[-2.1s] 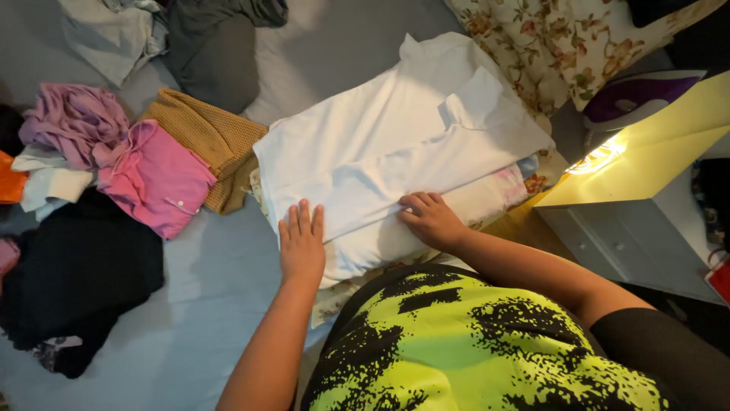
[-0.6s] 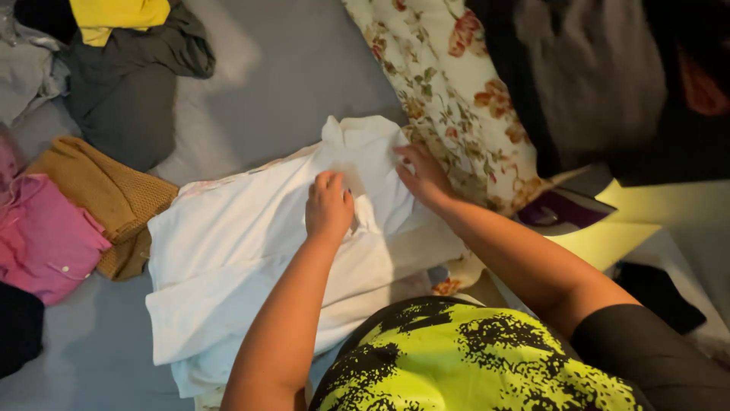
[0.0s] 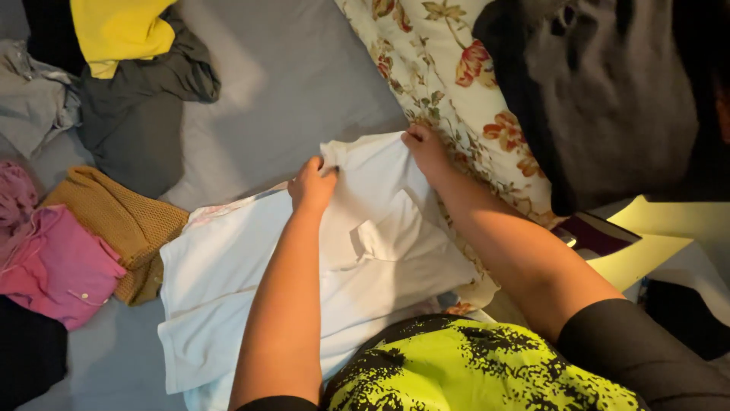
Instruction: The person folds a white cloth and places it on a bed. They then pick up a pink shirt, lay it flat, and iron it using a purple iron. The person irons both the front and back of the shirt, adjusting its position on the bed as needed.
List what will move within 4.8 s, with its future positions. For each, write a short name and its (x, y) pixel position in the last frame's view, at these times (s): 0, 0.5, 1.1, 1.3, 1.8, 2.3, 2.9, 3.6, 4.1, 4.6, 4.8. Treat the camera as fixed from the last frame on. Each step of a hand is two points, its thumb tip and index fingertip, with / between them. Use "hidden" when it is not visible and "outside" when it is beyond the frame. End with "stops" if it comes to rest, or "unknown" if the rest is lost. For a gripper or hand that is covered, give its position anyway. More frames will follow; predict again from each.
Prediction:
white T-shirt: (325, 268) (308, 270) (340, 264) (331, 266) (339, 275) (350, 267) (363, 264) (340, 267) (303, 271) (292, 277) (289, 283)
left hand: (335, 170)/(325, 165) (368, 233)/(367, 222) (326, 252)/(329, 248) (287, 253)/(290, 253) (260, 251)/(264, 254) (209, 287)/(211, 295) (231, 276)/(216, 274) (320, 313)/(323, 300) (357, 274)/(348, 250) (354, 252)/(349, 238) (342, 253)/(335, 240)
right hand: (402, 138)/(403, 135) (463, 210)/(467, 201) (390, 286)/(384, 270) (376, 275)/(379, 268) (344, 283)/(336, 269) (315, 299)/(304, 279) (319, 322)/(312, 310) (373, 291)/(357, 273) (410, 244)/(415, 217) (417, 239)/(423, 227) (418, 252)/(424, 225)

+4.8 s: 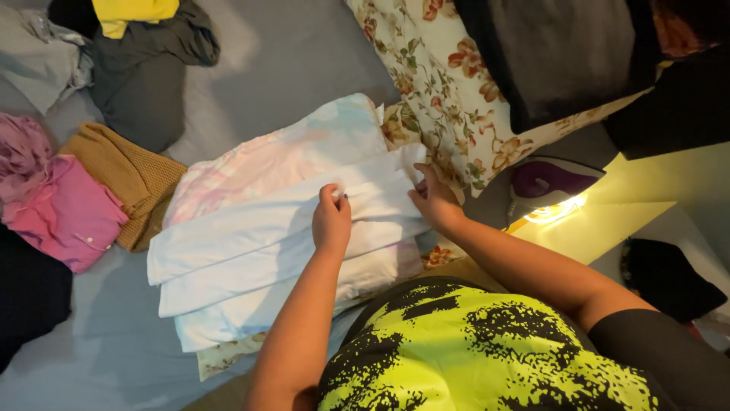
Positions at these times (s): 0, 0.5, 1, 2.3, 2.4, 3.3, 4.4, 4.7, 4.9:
white T-shirt: (297, 228) (296, 236) (315, 227) (333, 210) (342, 209) (352, 212) (415, 206) (432, 192) (443, 207)
left hand: (344, 201)/(337, 190) (349, 238)/(352, 219) (272, 270)/(267, 259) (214, 240)/(204, 237) (242, 237)/(221, 228) (379, 249)/(380, 235) (445, 266)/(434, 255) (377, 236)/(378, 221) (370, 211)/(382, 195)
right hand: (412, 195)/(417, 171) (374, 231)/(366, 213) (338, 252)/(336, 239) (265, 258)/(257, 235) (263, 230)/(260, 215) (401, 198)/(403, 175) (414, 191)/(405, 197) (431, 187)/(415, 194) (450, 178)/(427, 186)

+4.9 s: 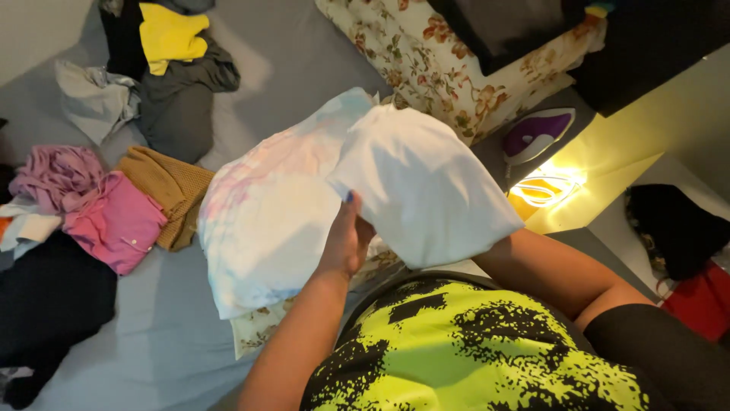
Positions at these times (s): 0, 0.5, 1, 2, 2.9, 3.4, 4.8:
white T-shirt: (424, 185) (455, 195) outside (453, 0) (373, 77) (286, 133) (275, 79)
folded black garment: (513, 25) (513, 25) (513, 25) hidden (414, 17) (322, 189) (272, 103)
left hand: (353, 191)/(365, 178) (417, 177)/(415, 172) (419, 34)/(423, 54) (468, 38)/(453, 79) (324, 107)/(349, 120) (251, 133)/(264, 145) (271, 144)/(256, 120)
right hand: (430, 159)/(412, 171) (511, 147)/(492, 154) (527, 5)/outside (507, 36)/outside (411, 84)/(407, 77) (324, 135)/(325, 132) (281, 153)/(261, 120)

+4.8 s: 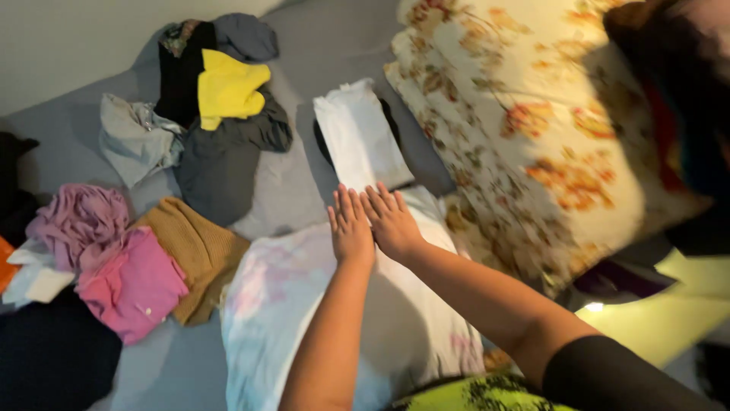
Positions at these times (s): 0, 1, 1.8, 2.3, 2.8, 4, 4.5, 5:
pink buttoned shirt: (133, 285) (133, 285) (133, 285) (182, 302) (333, 345) outside outside outside
left hand: (361, 217)/(353, 191) (340, 372)/(323, 341) (240, 349)/(220, 328) (221, 342)/(227, 330) (262, 395)/(252, 352) outside outside outside
right hand: (376, 232)/(363, 196) (366, 384)/(341, 353) (239, 341)/(230, 317) (208, 343)/(201, 328) (335, 391)/(319, 371) outside outside (583, 378)/(601, 345)

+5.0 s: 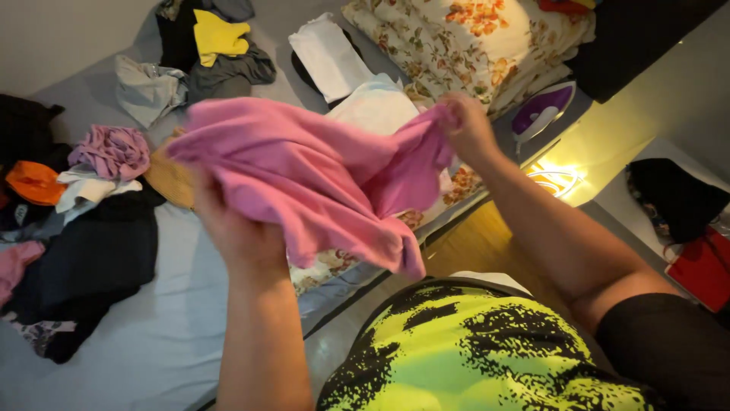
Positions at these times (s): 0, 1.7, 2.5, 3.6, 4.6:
pink buttoned shirt: (314, 177) (333, 189) (311, 230) (337, 240) (329, 225)
left hand: (205, 168)/(226, 144) (166, 118)/(151, 102) (407, 198)/(394, 177) (262, 180)/(260, 180) (344, 173)/(343, 163)
right hand: (429, 132)/(434, 105) (451, 76)/(452, 57) (366, 148)/(378, 128) (340, 148)/(338, 145) (375, 138)/(381, 122)

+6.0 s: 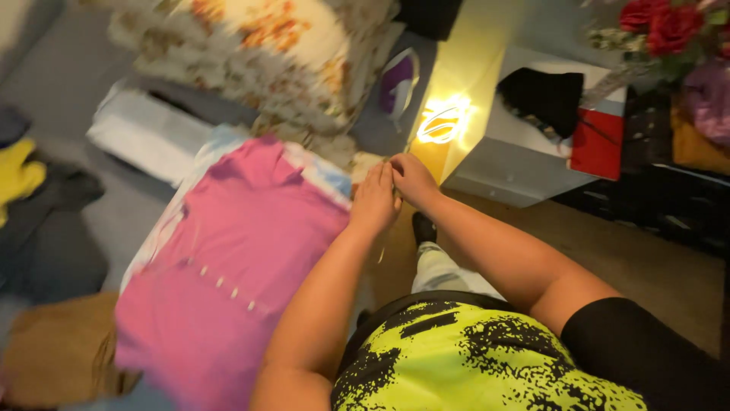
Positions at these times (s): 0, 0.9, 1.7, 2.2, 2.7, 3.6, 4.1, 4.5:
purple and white iron: (398, 86) (390, 113) (252, 276) (219, 345) (208, 320) (208, 292) (207, 303) (209, 304)
left hand: (396, 199)/(386, 165) (395, 117)/(385, 131) (238, 264)/(244, 262) (223, 350)/(193, 341) (207, 332)/(186, 324) (221, 326)/(195, 312) (223, 319)/(209, 296) (242, 315)/(215, 297)
right hand: (390, 171)/(388, 165) (398, 155)/(398, 147) (248, 272)/(234, 248) (219, 337)/(206, 315) (193, 318)/(185, 293) (190, 293)/(182, 267) (197, 307)/(176, 279) (196, 307)/(165, 282)

